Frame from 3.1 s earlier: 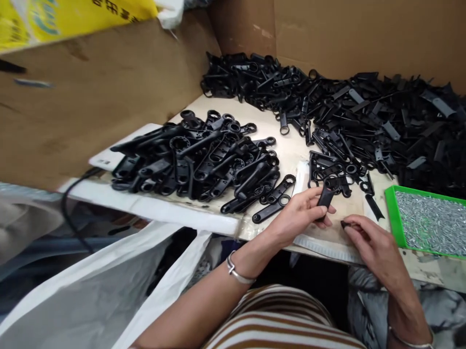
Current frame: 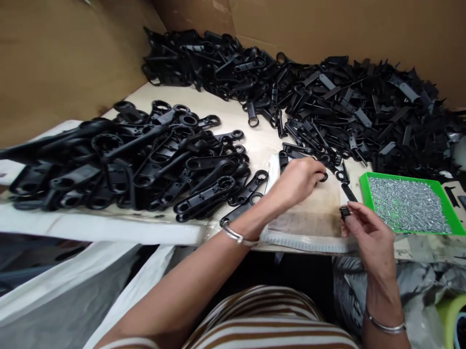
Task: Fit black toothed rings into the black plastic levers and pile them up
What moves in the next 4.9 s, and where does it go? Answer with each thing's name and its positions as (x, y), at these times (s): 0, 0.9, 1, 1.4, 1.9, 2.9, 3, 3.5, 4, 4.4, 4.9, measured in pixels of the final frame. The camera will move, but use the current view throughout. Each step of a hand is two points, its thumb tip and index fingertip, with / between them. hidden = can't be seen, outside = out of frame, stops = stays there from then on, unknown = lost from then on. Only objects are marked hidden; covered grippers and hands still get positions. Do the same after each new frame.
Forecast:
black plastic lever: (315, 174) (293, 217) (290, 213) (290, 215) (292, 216) (282, 223) (278, 221) (261, 211) (245, 200) stops
black plastic lever: hidden (310, 177) (310, 177) (310, 177) (310, 177) (310, 177) (310, 177) (328, 187) (280, 208) (279, 211) (282, 212)
black toothed ring: (345, 211) (318, 217) (312, 216) (303, 205) (307, 209) (296, 218) (293, 215) (281, 200) (269, 187) (261, 177) (261, 177)
black toothed ring: hidden hidden hidden hidden hidden hidden hidden hidden (337, 176) (335, 178) (320, 205)
left hand: (321, 174)/(325, 178) (305, 220)/(310, 197) (304, 215)/(310, 199) (308, 224)/(307, 191) (297, 230)/(306, 197) (282, 229)/(295, 204) (266, 220)/(278, 195) (237, 179)/(235, 146) (291, 208)/(293, 199) (286, 216)/(294, 198) (291, 217)/(294, 192)
right hand: (345, 218)/(346, 206) (323, 215)/(310, 207) (313, 219)/(308, 209) (302, 211)/(302, 201) (303, 218)/(306, 208) (291, 217)/(286, 223) (296, 202)/(293, 192) (329, 205)/(333, 197) (337, 186)/(334, 176) (338, 182)/(338, 176) (323, 207)/(317, 199)

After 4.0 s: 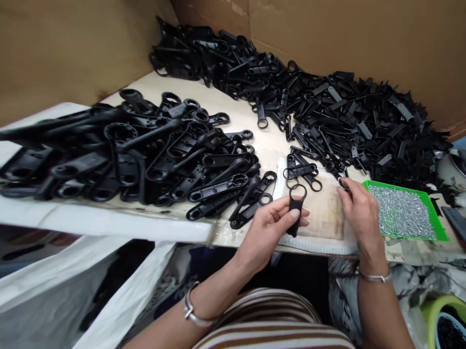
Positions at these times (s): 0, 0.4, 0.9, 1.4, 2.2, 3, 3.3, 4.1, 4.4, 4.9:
black plastic lever: (295, 209) (291, 212) (294, 213) (295, 212) (301, 219) hidden hidden hidden hidden hidden
black plastic lever: (299, 172) (299, 172) (299, 172) (299, 172) (299, 172) (299, 172) (299, 172) (302, 155) (325, 207) (306, 213)
black toothed ring: (279, 189) (271, 179) (271, 179) (271, 179) (271, 179) hidden hidden hidden hidden hidden
black toothed ring: (342, 182) (340, 184) (325, 208) (309, 209) (309, 210) hidden hidden hidden hidden hidden
black toothed ring: hidden hidden hidden hidden hidden (331, 170) (332, 167) (333, 200) (338, 207) (323, 208)
left hand: (307, 210)/(305, 201) (299, 217)/(304, 200) (303, 218)/(303, 195) (306, 222)/(310, 198) (306, 231)/(311, 205) (272, 201)/(286, 185) (259, 179)/(272, 166) (305, 165)/(318, 159) (317, 239)/(326, 243) (318, 230)/(320, 193)
right hand: (342, 191)/(339, 182) (343, 188)/(342, 182) (328, 211)/(322, 203) (312, 215)/(310, 204) (310, 220)/(307, 207) (329, 176)/(327, 165) (332, 170)/(329, 160) (332, 205)/(330, 193) (341, 207)/(328, 201) (321, 213)/(322, 200)

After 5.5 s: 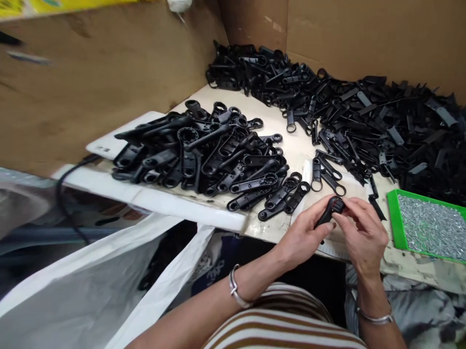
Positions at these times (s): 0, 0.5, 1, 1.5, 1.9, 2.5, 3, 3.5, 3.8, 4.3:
black plastic lever: (330, 168) (330, 168) (330, 168) (330, 168) (330, 168) (330, 168) (331, 167) (352, 202) (348, 207) (352, 211)
black plastic lever: (332, 182) (332, 182) (332, 182) (332, 182) (339, 199) stops
black toothed ring: (337, 205) (338, 212) (331, 218) hidden hidden hidden hidden hidden hidden hidden
black toothed ring: hidden hidden hidden hidden hidden (371, 174) (379, 220) (374, 214) (360, 203) (359, 208)
left hand: (336, 226)/(338, 195) (337, 228)/(342, 203) (325, 228)/(334, 209) (290, 181)/(295, 165) (323, 208)/(333, 200) (308, 187)/(312, 189) (336, 168)/(335, 174) (358, 203)/(363, 190) (355, 218)/(364, 199) (344, 224)/(358, 203)
right hand: (338, 211)/(340, 198) (338, 220)/(338, 210) (329, 221)/(316, 217) (338, 195)/(339, 184) (353, 208)/(346, 202) (368, 179)/(367, 170) (380, 225)/(380, 213) (371, 221)/(376, 208) (361, 210)/(362, 198) (359, 216)/(360, 205)

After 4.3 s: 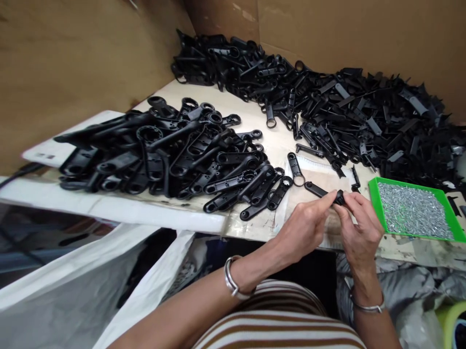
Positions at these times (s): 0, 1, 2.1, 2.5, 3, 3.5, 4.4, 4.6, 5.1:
black plastic lever: (333, 201) (309, 218) hidden hidden hidden hidden hidden hidden hidden
black plastic lever: (318, 190) (318, 190) (316, 209) (327, 225) (311, 204) (302, 203) (306, 210) (314, 217) hidden
black toothed ring: (339, 198) (316, 215) hidden hidden hidden hidden hidden hidden hidden
black toothed ring: hidden hidden hidden (337, 166) (328, 195) (326, 195) (313, 205) (318, 213) hidden
left hand: (326, 214)/(339, 192) (312, 224)/(321, 210) (307, 201)/(309, 192) (323, 218)/(327, 208) (313, 215)/(317, 205) (307, 213)/(311, 192) (312, 217)/(320, 200) (310, 222)/(321, 205) (279, 198)/(292, 183)
right hand: (340, 206)/(340, 194) (318, 219)/(314, 205) (328, 209)/(320, 200) (336, 170)/(333, 161) (331, 190)/(324, 187) (325, 200)/(321, 192) (322, 214)/(318, 196) (315, 214)/(304, 215) (353, 190)/(351, 187)

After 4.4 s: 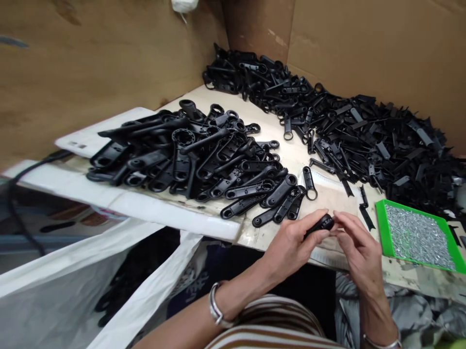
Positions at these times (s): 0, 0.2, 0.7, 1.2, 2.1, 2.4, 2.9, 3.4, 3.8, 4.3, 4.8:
black plastic lever: (319, 226) (326, 234) hidden hidden hidden hidden hidden hidden hidden hidden hidden
black plastic lever: (309, 182) (309, 182) (309, 182) (309, 182) (327, 186) (315, 203) (320, 210) (323, 216) (328, 228) (315, 215) hidden
black toothed ring: (328, 222) (331, 231) hidden hidden hidden hidden hidden hidden hidden hidden hidden
black toothed ring: hidden hidden hidden (353, 176) (343, 213) (348, 214) (333, 207) (329, 209) (333, 226) (321, 212) hidden
left hand: (326, 234)/(334, 218) (325, 239)/(335, 223) (296, 212)/(308, 199) (296, 194)/(310, 184) (324, 192)/(336, 188) (336, 214)/(324, 187) (330, 225)/(338, 199) (323, 227)/(331, 200) (331, 232)/(334, 209) (319, 217)/(325, 208) (284, 198)/(298, 180)
right hand: (336, 232)/(332, 214) (328, 231)/(315, 230) (362, 210)/(358, 206) (354, 180)/(352, 174) (341, 217)/(334, 210) (349, 219)/(348, 206) (332, 212)/(332, 200) (330, 216)/(327, 203) (334, 228)/(324, 211) (322, 212)/(312, 225) (368, 177)/(362, 175)

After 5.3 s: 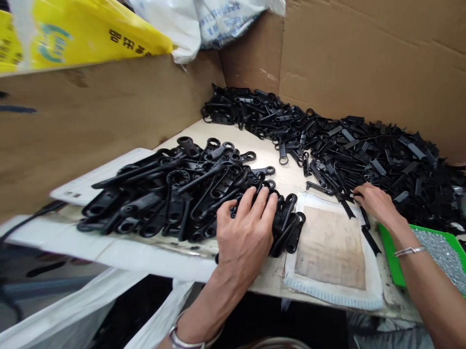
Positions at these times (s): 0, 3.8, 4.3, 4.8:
right hand: (356, 196)/(353, 196) outside outside unknown

